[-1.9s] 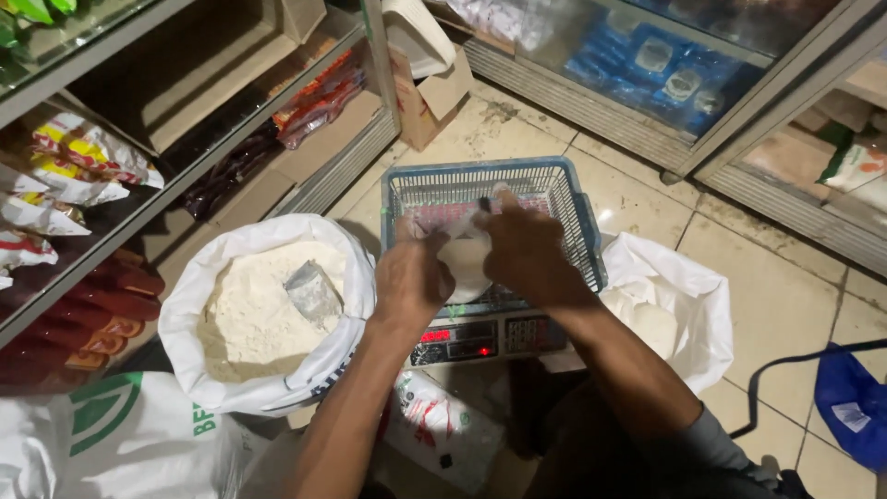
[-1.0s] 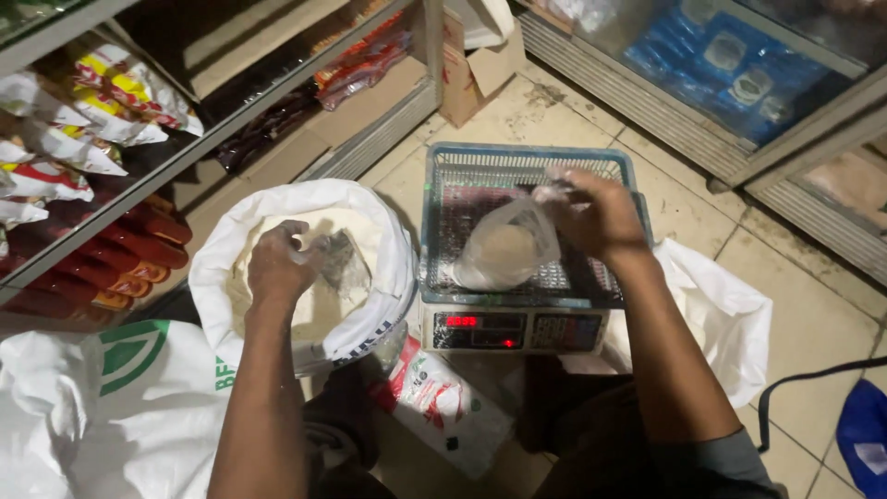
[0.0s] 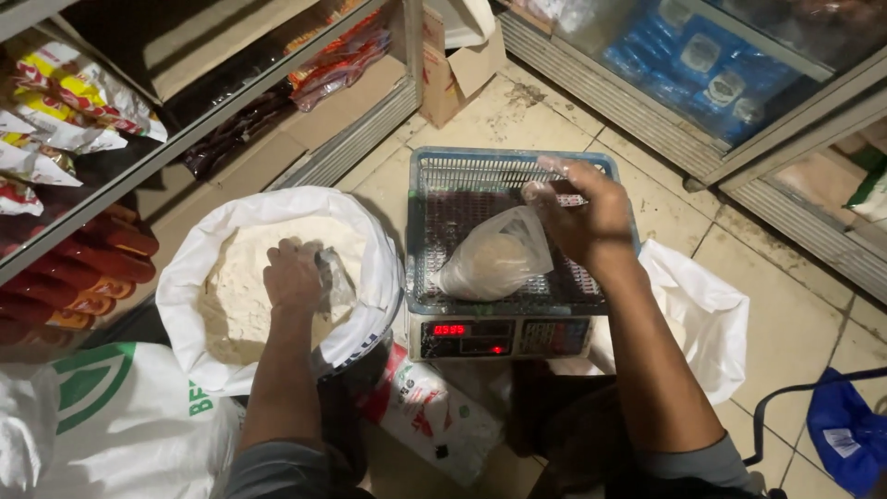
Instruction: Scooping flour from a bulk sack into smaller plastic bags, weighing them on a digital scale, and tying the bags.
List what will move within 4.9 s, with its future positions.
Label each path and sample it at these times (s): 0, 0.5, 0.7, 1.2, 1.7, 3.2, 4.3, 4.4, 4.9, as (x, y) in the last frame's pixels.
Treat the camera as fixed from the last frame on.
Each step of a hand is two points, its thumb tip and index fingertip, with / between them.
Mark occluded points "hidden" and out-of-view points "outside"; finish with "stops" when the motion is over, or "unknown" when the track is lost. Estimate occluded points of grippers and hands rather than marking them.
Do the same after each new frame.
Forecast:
metal flour scoop: (331, 277) (264, 258) (252, 260) (234, 248) (523, 190) (548, 229) (254, 234) (253, 248) (488, 152)
left hand: (309, 265)/(305, 260) (252, 252)/(258, 260) (252, 248)/(259, 256) (239, 220)/(231, 230) (435, 273)/(427, 242) (373, 237)/(359, 215) (196, 241)/(186, 222) (204, 241)/(194, 221) (330, 239)/(334, 238)
right hand: (532, 188)/(539, 161) (417, 201)/(422, 191) (306, 264)/(271, 212) (284, 245)/(258, 205) (540, 201)/(551, 151) (564, 231)/(571, 208) (296, 229)/(281, 211) (302, 247)/(266, 229) (496, 170)/(514, 113)

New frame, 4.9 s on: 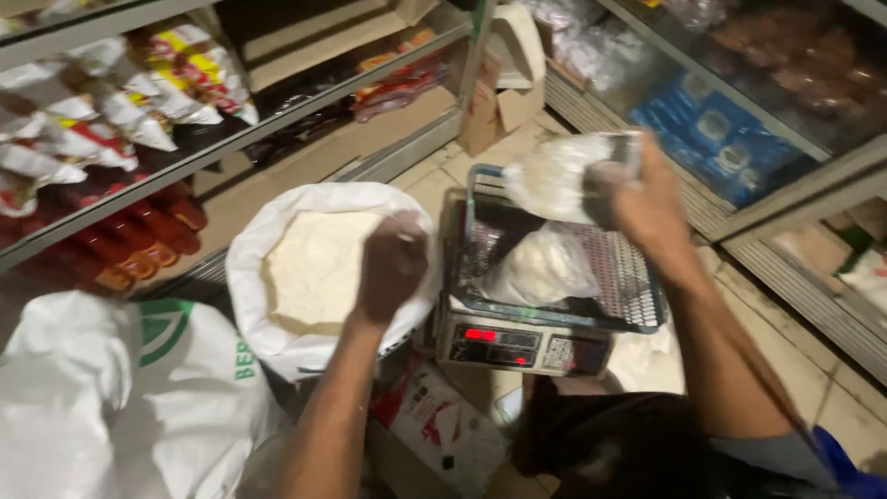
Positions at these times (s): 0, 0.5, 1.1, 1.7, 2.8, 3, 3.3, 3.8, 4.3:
metal flour scoop: (571, 177) (572, 250) (590, 244) (602, 250) (392, 222) (451, 200) (595, 201) (562, 252) (593, 251)
left hand: (420, 233)/(422, 234) (516, 279)/(518, 260) (482, 255)/(495, 245) (438, 226)/(440, 213) (311, 210)/(311, 195) (338, 210)/(337, 194) (420, 220)/(422, 212) (508, 291)/(510, 258) (476, 259)/(483, 249)
right hand: (575, 194)/(594, 149) (602, 255)/(609, 231) (601, 251)/(603, 233) (631, 257)/(628, 240) (418, 208)/(414, 183) (472, 203)/(482, 166) (613, 212)/(624, 181) (581, 274)/(586, 231) (598, 258)/(604, 240)

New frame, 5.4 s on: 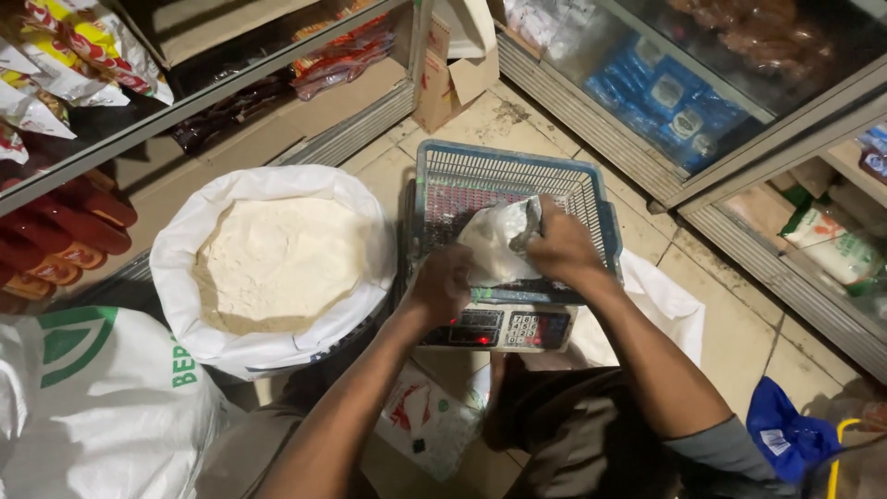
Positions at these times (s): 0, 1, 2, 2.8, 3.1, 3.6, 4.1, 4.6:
metal flour scoop: (514, 229) (572, 207) hidden (296, 182) (561, 140) (515, 224) (510, 227) (539, 220)
left hand: (469, 274)/(479, 252) (389, 210)/(387, 220) (190, 205)/(223, 218) (221, 192)/(245, 207) (280, 186)/(273, 192) (461, 239)/(458, 222) (465, 252)/(474, 218) (421, 231)/(428, 216)
right hand: (528, 246)/(531, 214) (599, 221)/(610, 196) (317, 200)/(316, 196) (335, 191)/(326, 184) (604, 139)/(598, 91) (545, 243)/(543, 198) (530, 242)/(535, 216) (553, 215)/(546, 197)

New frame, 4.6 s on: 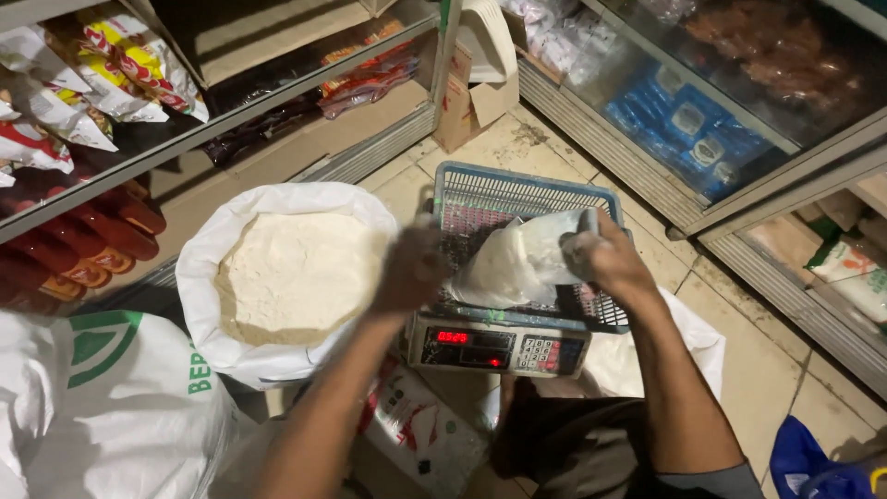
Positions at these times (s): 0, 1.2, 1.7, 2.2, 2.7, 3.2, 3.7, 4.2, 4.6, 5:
metal flour scoop: (554, 245) (466, 196) (306, 239) (588, 218) (525, 250) (533, 244) (569, 240) (572, 237) (525, 196) (320, 226)
left hand: (436, 251)/(443, 236) (291, 213)/(286, 193) (271, 235)/(265, 207) (429, 247)/(435, 257) (479, 288)/(486, 252) (467, 285)/(476, 253) (426, 242)/(423, 215) (411, 238)/(414, 223) (358, 223)/(341, 195) (270, 233)/(253, 201)
right hand: (568, 241)/(562, 222) (494, 204)/(503, 167) (360, 242)/(346, 228) (624, 223)/(631, 190) (541, 271)/(545, 237) (542, 251)/(541, 236) (595, 235)/(592, 229) (597, 228)/(596, 233) (552, 193)/(551, 202) (367, 228)/(360, 212)

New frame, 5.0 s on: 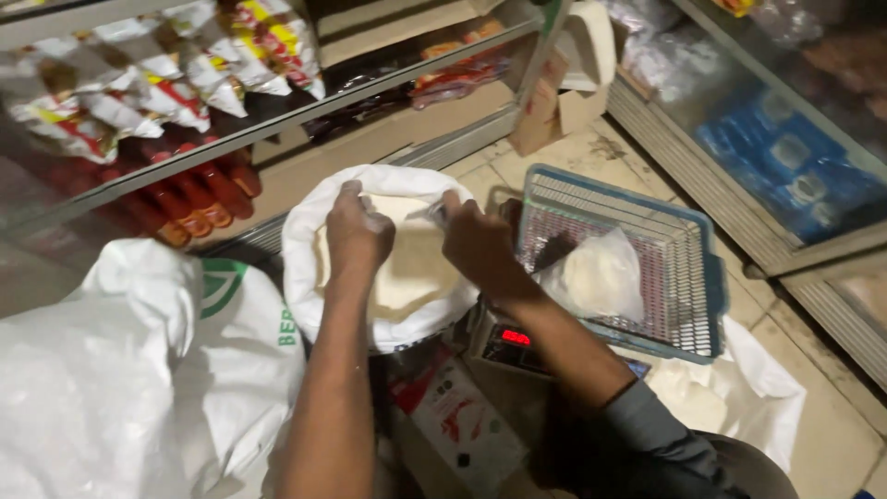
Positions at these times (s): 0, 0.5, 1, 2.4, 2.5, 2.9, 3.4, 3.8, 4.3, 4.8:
metal flour scoop: (430, 215) (583, 193) (653, 269) (667, 266) (669, 265) (626, 210) (455, 249) (364, 270) stops
left hand: (372, 214)/(359, 183) (412, 215)/(408, 185) (551, 282)/(561, 264) (484, 226)/(471, 196) (480, 224)/(468, 195) (425, 208)/(414, 175) (375, 184)/(363, 165) (438, 173)/(423, 197) (603, 243)/(578, 240) (568, 237)/(556, 218)
right hand: (457, 223)/(454, 207) (604, 191)/(617, 170) (673, 282)/(684, 255) (689, 277)/(702, 255) (692, 277)/(703, 255) (641, 222)/(660, 188) (383, 242)/(397, 246) (470, 221)/(470, 219) (621, 290)/(619, 263) (647, 255)/(643, 241)

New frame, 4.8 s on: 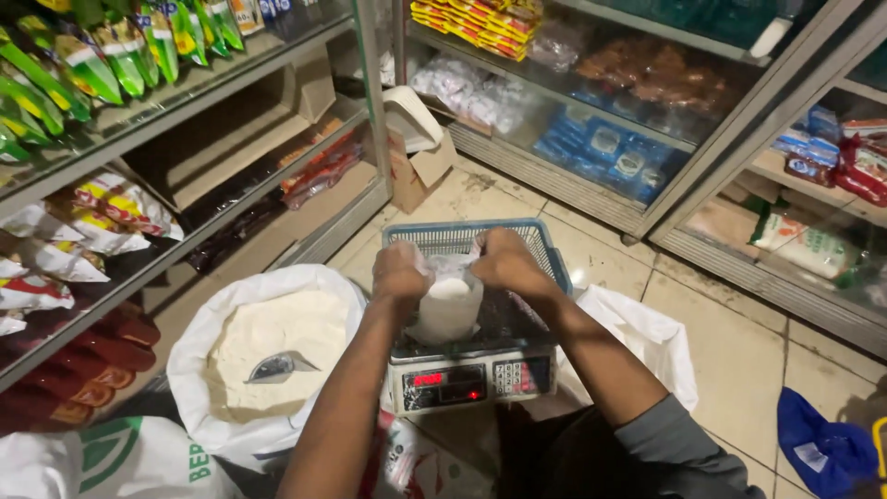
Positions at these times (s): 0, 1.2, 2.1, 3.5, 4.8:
small clear plastic bag of flour: (446, 302) (455, 292) (449, 298) (453, 305) (449, 282)
left hand: (431, 275)/(416, 263) (422, 267)/(411, 257) (457, 315)/(434, 269) (465, 292)/(464, 293) (464, 266)/(460, 262)
right hand: (475, 271)/(474, 260) (509, 237)/(500, 212) (427, 287)/(440, 286) (453, 301)/(445, 289) (438, 281)/(438, 270)

